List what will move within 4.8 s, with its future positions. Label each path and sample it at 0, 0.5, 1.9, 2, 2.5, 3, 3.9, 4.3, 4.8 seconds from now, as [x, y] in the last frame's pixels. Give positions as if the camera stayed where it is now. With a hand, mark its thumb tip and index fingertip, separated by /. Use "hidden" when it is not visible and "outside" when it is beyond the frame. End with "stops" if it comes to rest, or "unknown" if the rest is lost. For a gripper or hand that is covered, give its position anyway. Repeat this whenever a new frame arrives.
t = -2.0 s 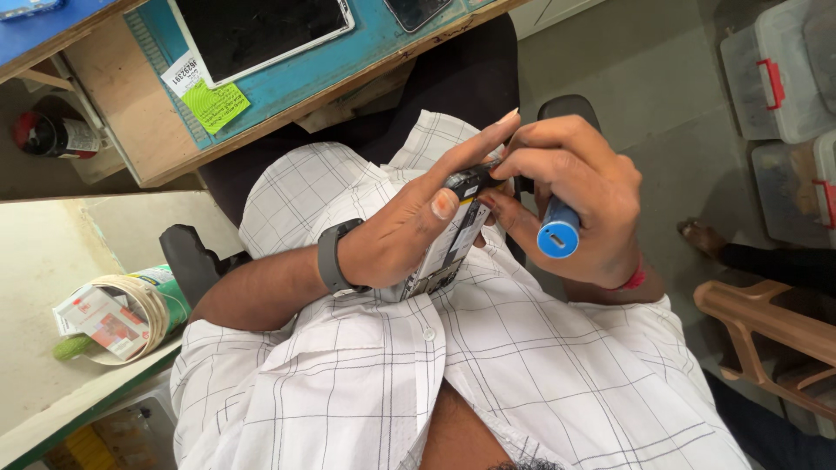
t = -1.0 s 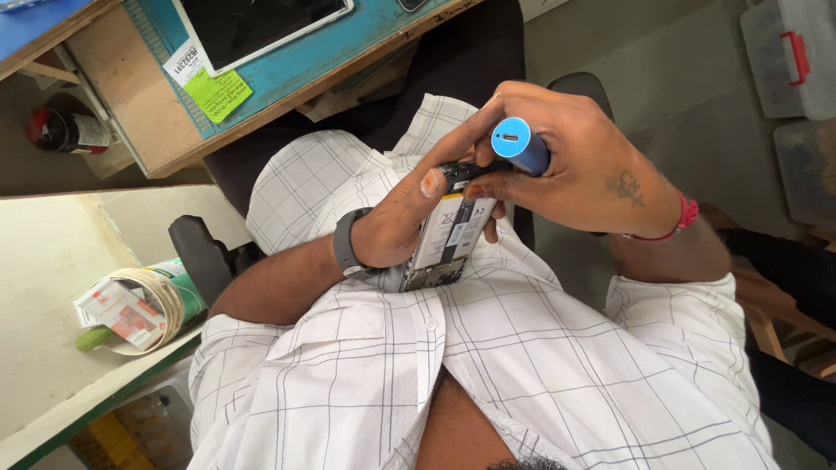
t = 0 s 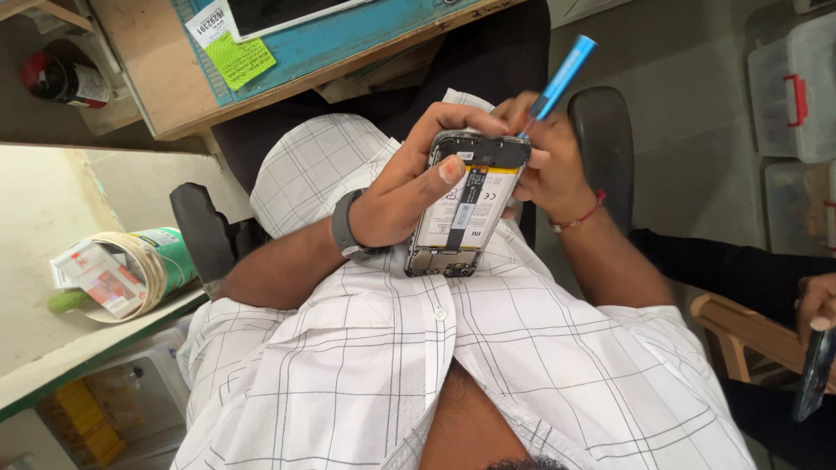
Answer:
opened smartphone with exposed battery: [465, 205] [491, 225] [495, 242] [469, 237] [395, 181] [385, 179] [422, 60] [352, 41] [305, 45]
blue electric screwdriver: [556, 86] [725, 118] [629, 94] [625, 79] [738, 44] [478, 157] outside outside outside
small black phone speaker module: [481, 151] [506, 187] [517, 218] [497, 201] [414, 125] [453, 76] outside outside outside
left hand: [445, 167]/[485, 137] [494, 211]/[500, 163] [489, 232]/[502, 198] [463, 221]/[474, 190] [415, 135]/[392, 108] [406, 100]/[389, 78] [422, 48]/outside [346, 10]/outside [277, 27]/outside
right hand: [525, 120]/[513, 132] [699, 151]/[688, 104] [596, 151]/[587, 123] [576, 148]/[568, 119] [656, 105]/[634, 75] [494, 167]/[511, 138] outside outside outside

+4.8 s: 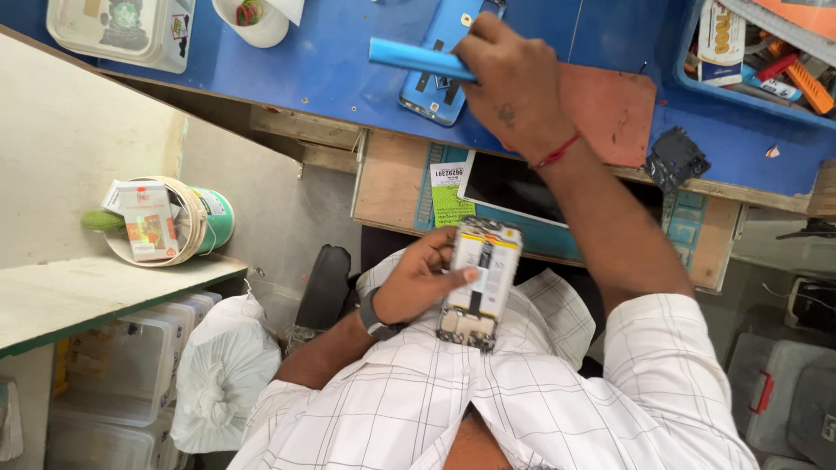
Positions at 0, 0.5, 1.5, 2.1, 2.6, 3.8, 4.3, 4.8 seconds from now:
opened smartphone with exposed battery: [478, 283] [483, 207] [570, 137] [564, 131] stops
blue electric screwdriver: [428, 61] [644, 131] [735, 195] [756, 139] [756, 131] [718, 93] [702, 92] [706, 91]
small black phone speaker module: [508, 173] [439, 84] stops
left hand: [473, 274]/[480, 235] [501, 236]/[480, 137] [564, 182]/[600, 128] [588, 192]/[618, 134] [588, 187]/[615, 134] [583, 187]/[614, 137] stops
right hand: [452, 62]/[447, 49] [617, 160]/[619, 141] [701, 179]/[783, 171] [747, 140]/outside [747, 131]/outside [706, 87]/[756, 74] [693, 82]/[744, 68] [700, 80]/[749, 66]

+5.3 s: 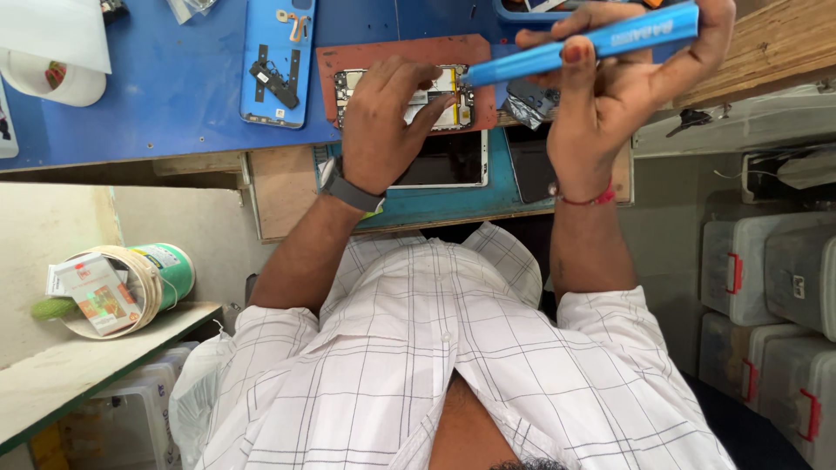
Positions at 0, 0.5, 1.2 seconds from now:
blue electric screwdriver: [580, 48] [601, 86] [585, 92]
left hand: [449, 98]/[435, 78] [329, 83]/[323, 77] [284, 66]/[268, 49]
right hand: [575, 46]/[701, 3] [606, 77]/[706, 67] [597, 83]/[689, 71]

